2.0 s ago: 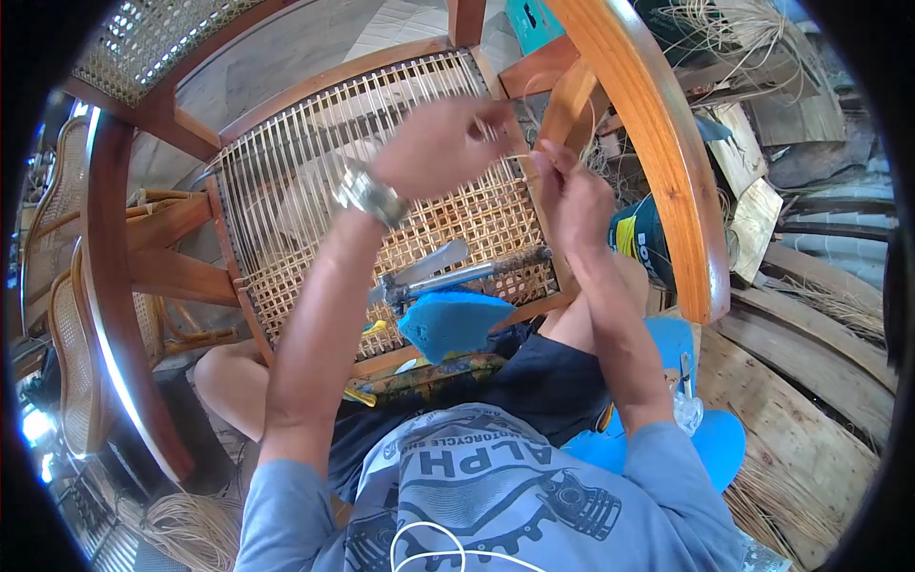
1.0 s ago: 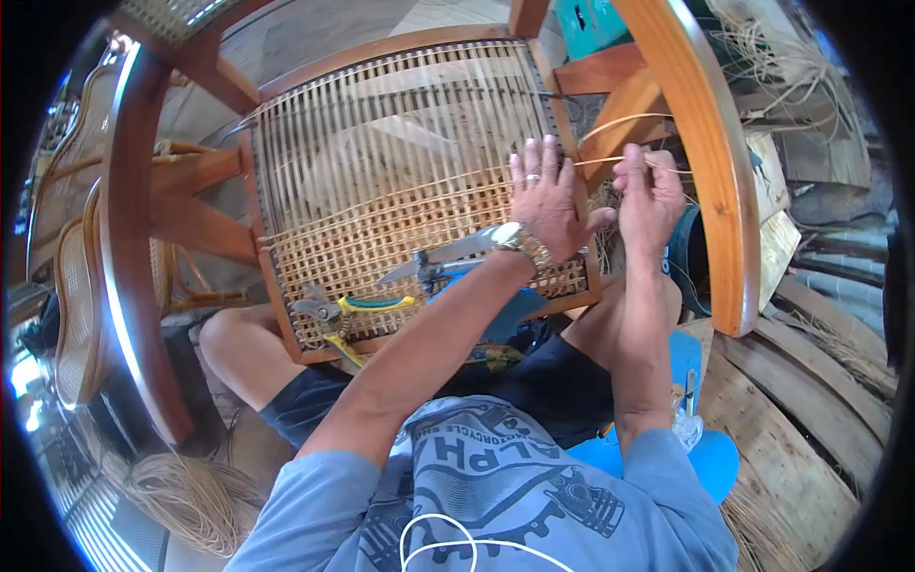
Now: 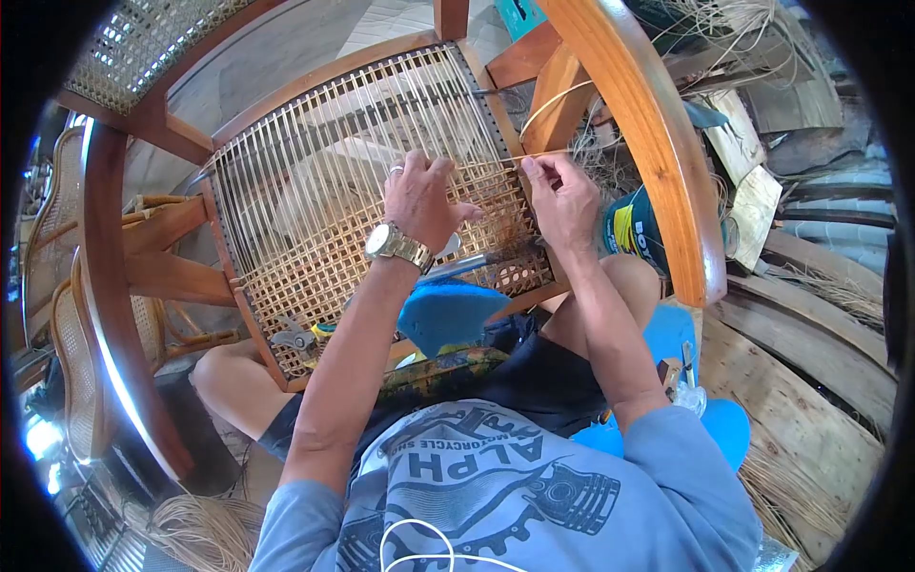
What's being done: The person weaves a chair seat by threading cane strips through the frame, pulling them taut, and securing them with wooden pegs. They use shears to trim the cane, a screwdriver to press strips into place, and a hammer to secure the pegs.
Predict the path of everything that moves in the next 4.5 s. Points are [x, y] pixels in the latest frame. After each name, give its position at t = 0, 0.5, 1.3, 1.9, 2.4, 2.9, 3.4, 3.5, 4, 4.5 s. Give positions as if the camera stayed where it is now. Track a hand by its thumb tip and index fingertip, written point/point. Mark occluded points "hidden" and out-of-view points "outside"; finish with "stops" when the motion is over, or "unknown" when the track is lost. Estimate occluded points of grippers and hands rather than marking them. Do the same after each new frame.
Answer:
thin cane strip: [526, 157] [553, 116] [591, 106] [583, 97] [572, 80] [574, 80] [574, 80] stops
left hand: [476, 214]/[449, 168] [472, 215]/[449, 169] [299, 241]/[272, 215] [306, 256]/[277, 226] [351, 269]/[325, 227] [370, 244]/[343, 215] [388, 217]/[366, 190] [408, 223]/[386, 199] [425, 212]/[396, 187] [456, 209]/[431, 179]
right hand: [527, 163]/[535, 164] [515, 180]/[523, 170] [517, 148]/[525, 145] [502, 137]/[508, 128] [504, 134]/[507, 130] [502, 132]/[508, 130] [502, 132]/[506, 129] [504, 132]/[508, 128] [507, 131]/[505, 126] [515, 139]/[509, 128]

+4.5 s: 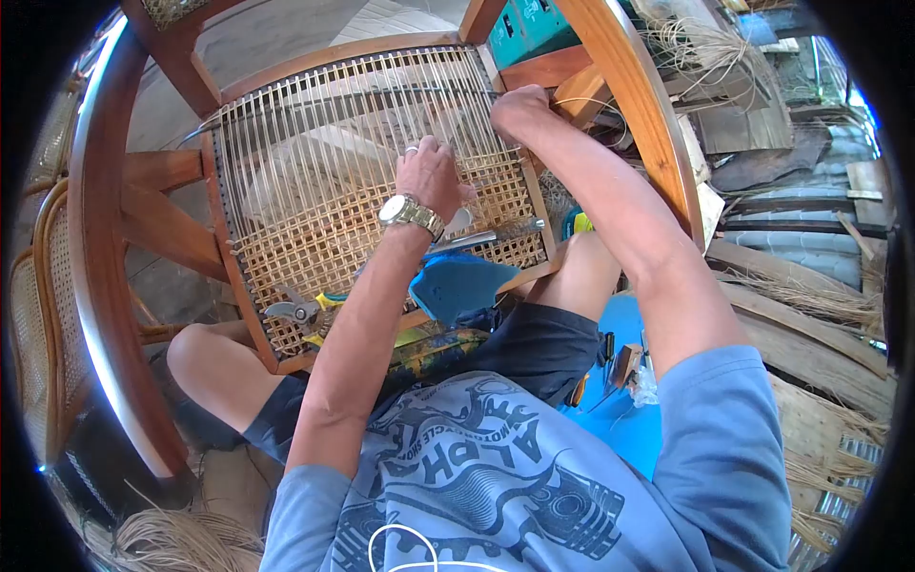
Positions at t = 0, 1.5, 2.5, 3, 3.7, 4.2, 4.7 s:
left hand: [469, 190]/[449, 161] [502, 189]/[498, 146] [502, 190]/[492, 153] [380, 214]/[359, 183] [342, 198]/[345, 191] [343, 201]/[347, 194] [382, 185]/[377, 185]

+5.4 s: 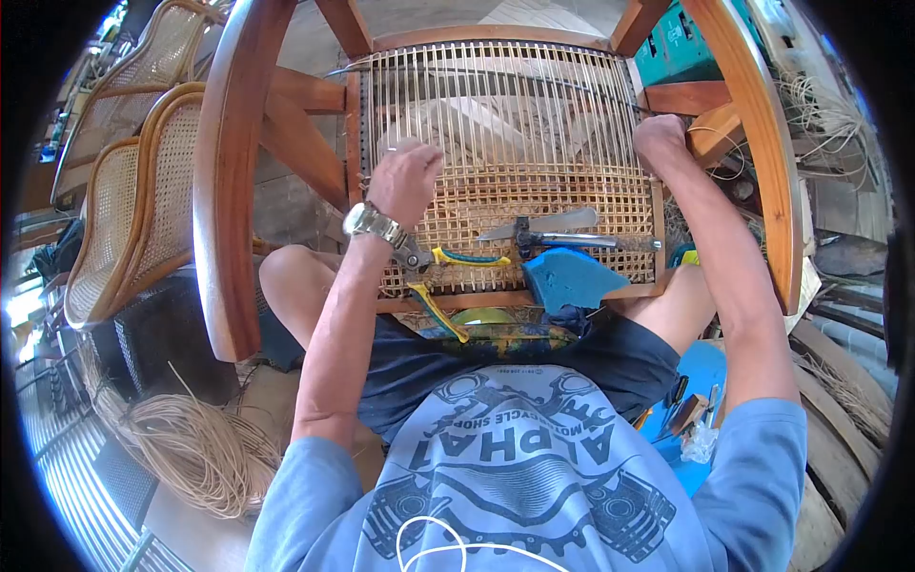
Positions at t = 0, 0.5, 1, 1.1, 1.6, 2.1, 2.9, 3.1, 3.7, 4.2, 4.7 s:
thin cane strip: [703, 129] [704, 129] [704, 129] [704, 129] [705, 130] [697, 182] [697, 182] [697, 182] [697, 182] [679, 175] [677, 180]
yellow and green handled shears: [433, 270] [433, 270] [433, 270] [433, 270] [433, 270] [433, 270] [433, 270] [433, 270] [453, 288] [696, 255] [680, 219]
left hand: [437, 164]/[438, 157] [447, 161]/[445, 160] [481, 168]/[475, 166] [480, 168]/[475, 166] [493, 171]/[497, 163] [560, 160]/[559, 153] [575, 163]/[562, 146] [459, 172]/[447, 164] [632, 158]/[630, 142] [656, 157]/[657, 160] [664, 155]/[662, 156]
right hand: [658, 161]/[653, 146] [654, 156]/[650, 142] [657, 160]/[651, 146] [655, 161]/[649, 144] [648, 149]/[645, 140] [625, 235]/[628, 212] [616, 269]/[616, 247] [498, 292]/[495, 247] [467, 346]/[460, 271] [693, 293]/[695, 255] [681, 245]/[676, 224]

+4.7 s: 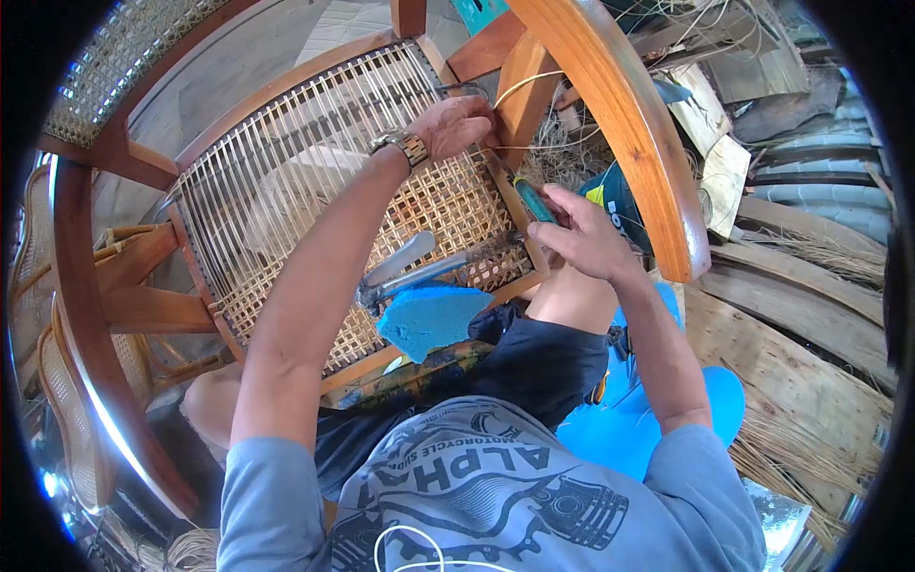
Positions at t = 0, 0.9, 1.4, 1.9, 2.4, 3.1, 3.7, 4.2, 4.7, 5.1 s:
thin cane strip: [515, 147] [514, 157] [526, 126] [304, 95] [450, 252] [545, 363] [567, 346] [512, 242] [492, 268] [510, 247]
yellow and green handled shears: [526, 196] [514, 201] [521, 210] [646, 360] [606, 421] stops
left hand: [485, 128]/[490, 127] [495, 132]/[497, 133] [510, 152]/[500, 145] [268, 163]/[283, 133] [349, 446]/[359, 433] [300, 459]/[309, 454] [502, 297]/[499, 298] [485, 158]/[476, 158] [477, 153]/[474, 146] [476, 153]/[477, 144]
right hand: [536, 228]/[528, 200] [516, 232]/[520, 196] [520, 234]/[526, 209] [624, 378]/[658, 349] [612, 384]/[655, 352] [754, 242]/[757, 237] [594, 360]/[584, 342] [578, 226]/[572, 210] [508, 189]/[506, 153] [506, 183]/[497, 146]

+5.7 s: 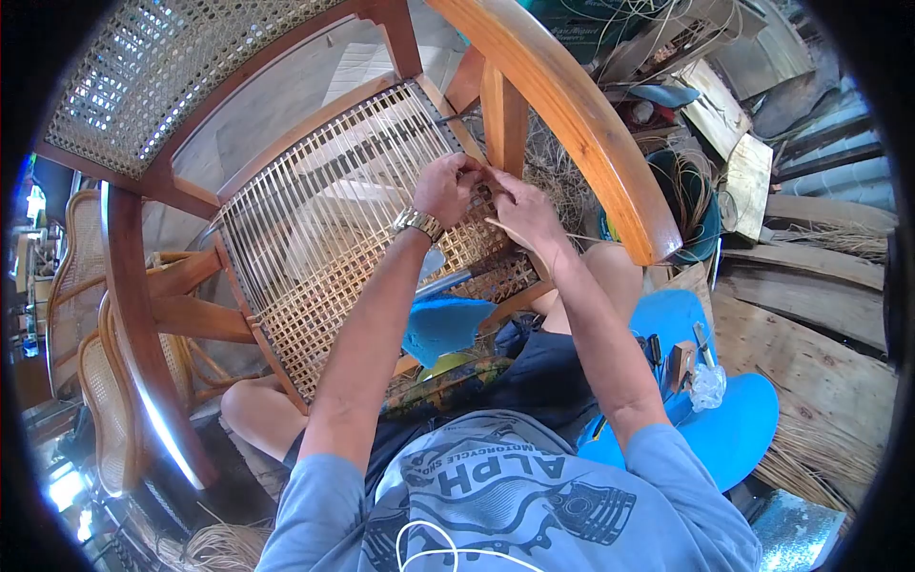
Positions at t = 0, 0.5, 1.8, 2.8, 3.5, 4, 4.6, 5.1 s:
thin cane strip: [509, 232] [511, 213] [507, 233] [519, 221] [677, 172] [643, 167] [633, 157] [630, 156]
left hand: [477, 175]/[477, 170] [475, 174]/[478, 170] [479, 177]/[482, 172] [478, 173]/[473, 167] [474, 175]/[466, 170] [478, 175]/[465, 177] stops
right hand: [502, 192]/[489, 168] [498, 186]/[491, 172] [496, 198]/[489, 184] [505, 192]/[495, 171] [648, 124]/[644, 113] [617, 116]/[611, 107] [606, 119]/[599, 113] [604, 116]/[598, 113]

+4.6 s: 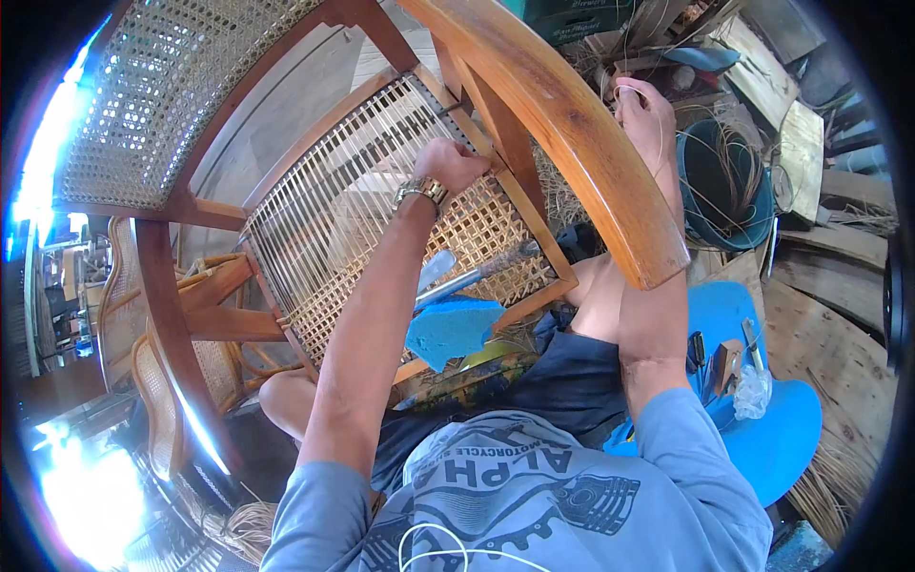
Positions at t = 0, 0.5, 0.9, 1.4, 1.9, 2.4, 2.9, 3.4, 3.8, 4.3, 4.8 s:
thin cane strip: [659, 132] [655, 131] [657, 131] [585, 210] [505, 292] [499, 279] [488, 268] [510, 299] [473, 343] [403, 379] [351, 345]
left hand: [489, 165]/[468, 169] [492, 168]/[467, 165] [478, 170]/[467, 164] [484, 168]/[474, 164] [463, 185]/[482, 165] [462, 195]/[472, 171] [448, 206]/[462, 178] [444, 296]/[468, 264] [414, 368]/[430, 363] [374, 398]/[379, 392] [294, 323]/[285, 325]
right hand: [623, 89]/[616, 83] [619, 86]/[613, 82] [622, 87]/[616, 84] [610, 143]/[606, 143] [490, 186]/[496, 169] [493, 167]/[495, 161] [485, 180]/[492, 169] [484, 230]/[491, 221] [516, 307]/[524, 296] [411, 375]/[412, 328] [454, 320]/[459, 301]

